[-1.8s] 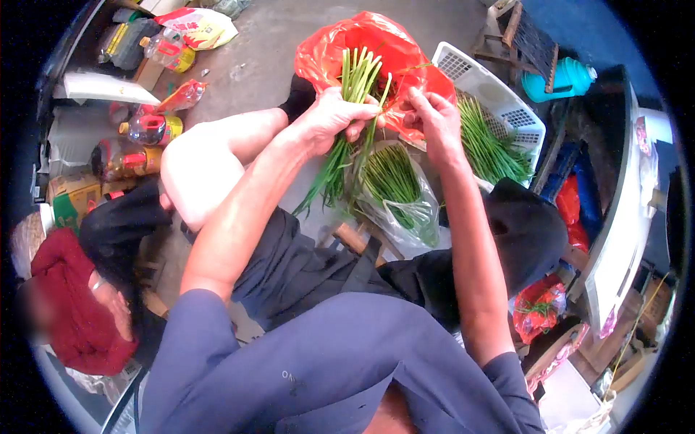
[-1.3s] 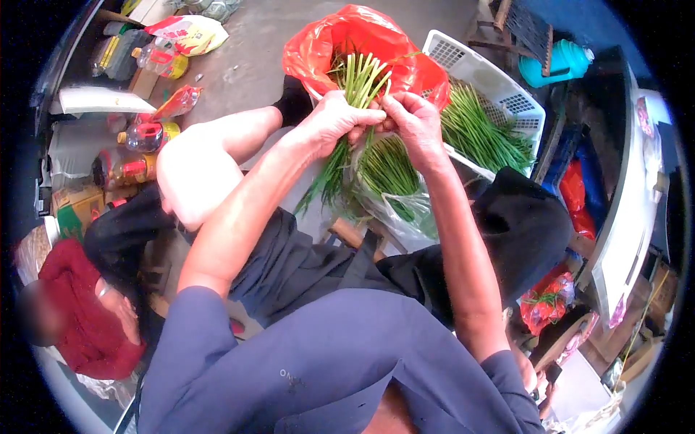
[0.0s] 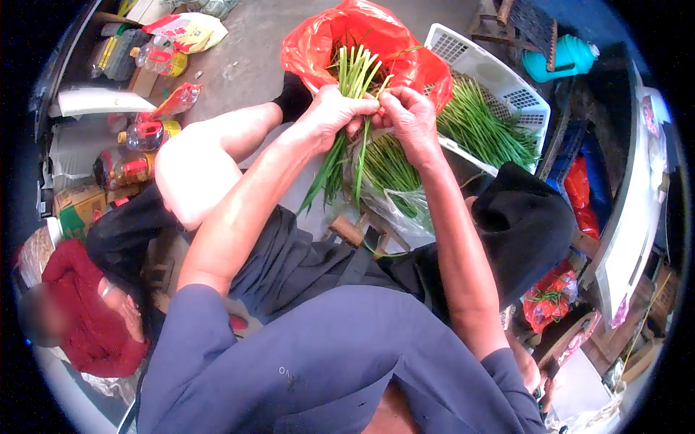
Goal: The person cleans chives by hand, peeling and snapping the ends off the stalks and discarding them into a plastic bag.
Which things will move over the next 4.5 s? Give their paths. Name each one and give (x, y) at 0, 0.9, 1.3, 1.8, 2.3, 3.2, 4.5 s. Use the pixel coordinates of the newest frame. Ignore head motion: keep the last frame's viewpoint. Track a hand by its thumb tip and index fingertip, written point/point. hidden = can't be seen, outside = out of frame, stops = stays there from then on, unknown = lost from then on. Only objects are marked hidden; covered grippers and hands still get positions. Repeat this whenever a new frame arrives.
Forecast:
bunch of green chives: (345, 113) (347, 115) (344, 115) (297, 89) (288, 84) (295, 82) (358, 128)
left hand: (378, 103)/(376, 108) (379, 103)/(376, 107) (373, 104)/(369, 105) (314, 53)/(321, 53) (297, 39)/(305, 42) (309, 46)/(318, 40) (389, 117)/(387, 120)
right hand: (384, 94)/(377, 99) (398, 93)/(394, 96) (423, 74)/(418, 76) (386, 81)/(387, 93) (390, 158)/(396, 163) (379, 166)/(385, 168) (406, 111)/(399, 116)

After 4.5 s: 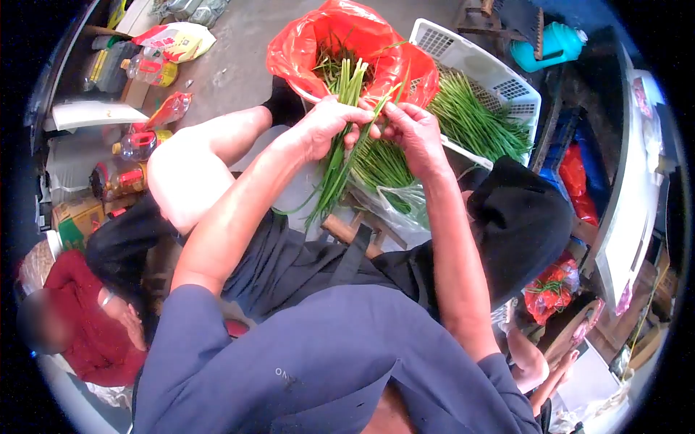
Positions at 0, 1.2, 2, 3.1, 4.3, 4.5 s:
bunch of green chives: (342, 126) (321, 105) (320, 105) (325, 94) stops
left hand: (372, 113)/(371, 116) (346, 83)/(343, 82) (353, 85)/(350, 85) (350, 75)/(363, 77) (356, 86)/(358, 90) (354, 86)/(360, 90)
right hand: (389, 105)/(383, 112) (383, 71)/(379, 75) (356, 67)/(355, 73) (399, 71)/(396, 66) (371, 73)/(369, 86) (382, 67)/(382, 79)

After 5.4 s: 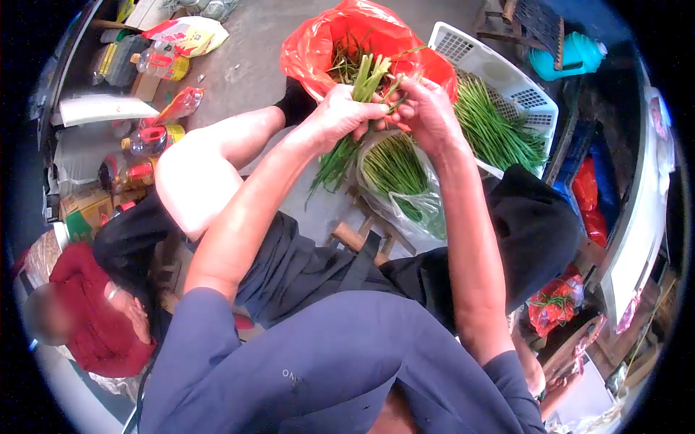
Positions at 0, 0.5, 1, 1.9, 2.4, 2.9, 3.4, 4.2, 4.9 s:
bunch of green chives: (352, 117) (354, 117) (351, 114) (335, 103) (312, 88) (312, 91) (345, 130) (354, 132) (344, 125)
single chive stalk: hidden hidden hidden hidden hidden hidden (404, 159) (376, 142) (368, 129)
left hand: (387, 109)/(383, 109) (381, 100)/(379, 102) (382, 100)/(382, 104) (357, 79)/(367, 86) (333, 54)/(342, 65) (339, 59)/(343, 66) (383, 120)/(385, 117) (390, 123)/(388, 121) (376, 114)/(375, 115)
right hand: (401, 77)/(396, 87) (429, 68)/(423, 78) (403, 71)/(405, 90) (392, 151)/(395, 157) (375, 176)/(378, 173) (380, 166)/(383, 165) (431, 111)/(426, 109) (396, 114)/(391, 120) (422, 71)/(418, 74)

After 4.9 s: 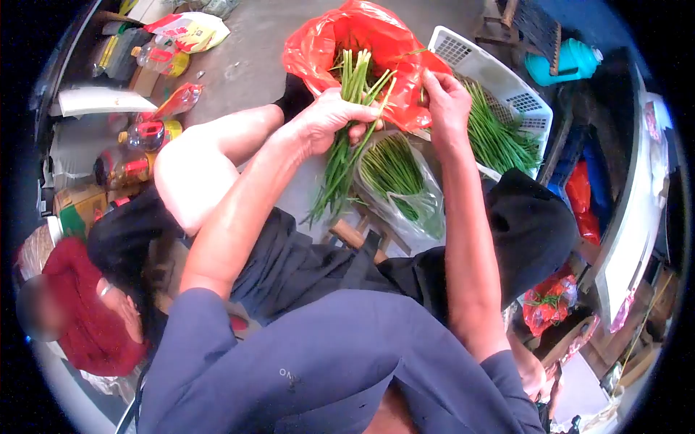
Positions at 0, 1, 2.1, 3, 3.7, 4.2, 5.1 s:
bunch of green chives: (347, 122) (352, 122) (336, 106) (300, 82) (313, 90) (354, 126) (357, 122)
single chive stalk: (371, 126) (370, 129) (356, 119) hidden hidden hidden hidden
single chive stalk: hidden hidden hidden hidden hidden (393, 147) (382, 134)
left hand: (380, 112)/(378, 113) (384, 108)/(386, 107) (362, 82)/(374, 91) (314, 51)/(328, 49) (334, 58)/(344, 59) (388, 123)/(392, 121) (390, 113)/(387, 111)
right hand: (423, 73)/(420, 75) (390, 94)/(381, 99) (393, 71)/(395, 72) (368, 177)/(370, 174) (383, 160)/(382, 156) (421, 104)/(414, 96) (411, 91)/(403, 95)

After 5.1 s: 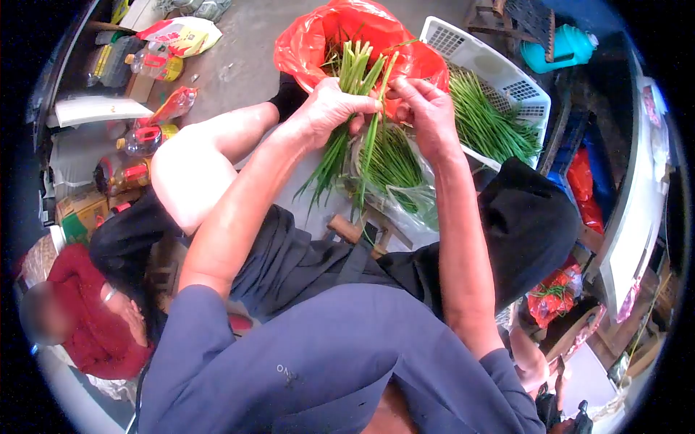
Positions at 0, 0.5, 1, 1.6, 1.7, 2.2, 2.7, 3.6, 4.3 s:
bunch of green chives: (346, 115) (340, 112) (337, 114) (327, 105) (326, 102) (332, 102) (337, 105) stops
single chive stalk: (374, 126) (361, 125) (354, 129) (349, 114) (350, 110) (358, 113) (360, 116) (356, 119) (354, 125)
left hand: (380, 104)/(377, 102) (371, 100)/(370, 100) (365, 107)/(366, 103) (355, 91)/(354, 92) (356, 89)/(355, 91) (360, 85)/(362, 85) (368, 87)/(366, 90) (363, 89)/(364, 91) (363, 94)/(366, 101)
right hand: (400, 81)/(393, 85) (378, 100)/(377, 101) (391, 95)/(388, 96) (421, 43)/(417, 45) (411, 23)/(407, 25) (374, 50)/(369, 61) (373, 68)/(366, 74) (369, 72)/(361, 83) (387, 69)/(384, 76)

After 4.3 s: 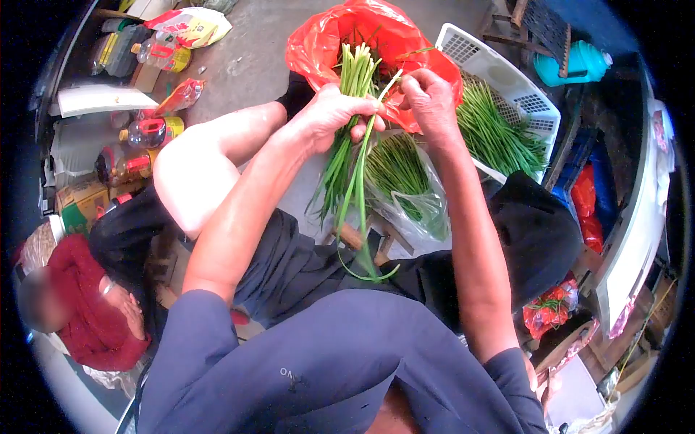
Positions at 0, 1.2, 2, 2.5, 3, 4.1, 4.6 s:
bunch of green chives: (349, 117) (312, 93) (307, 89) (315, 96) (350, 126) (356, 123) (356, 121)
single chive stalk: (367, 135) (321, 91) hidden hidden hidden hidden hidden
single chive stalk: hidden hidden hidden hidden (402, 156) (392, 129) (394, 128)
left hand: (380, 104)/(382, 112) (321, 50)/(339, 54) (320, 52)/(329, 52) (336, 63)/(338, 61) (388, 128)/(390, 124) (390, 114)/(387, 106) (389, 112)/(389, 106)
right hand: (405, 78)/(400, 85) (407, 125)/(415, 142) (366, 178)/(372, 172) (397, 164)/(399, 163) (429, 122)/(421, 121) (402, 117)/(396, 117) (409, 113)/(406, 118)

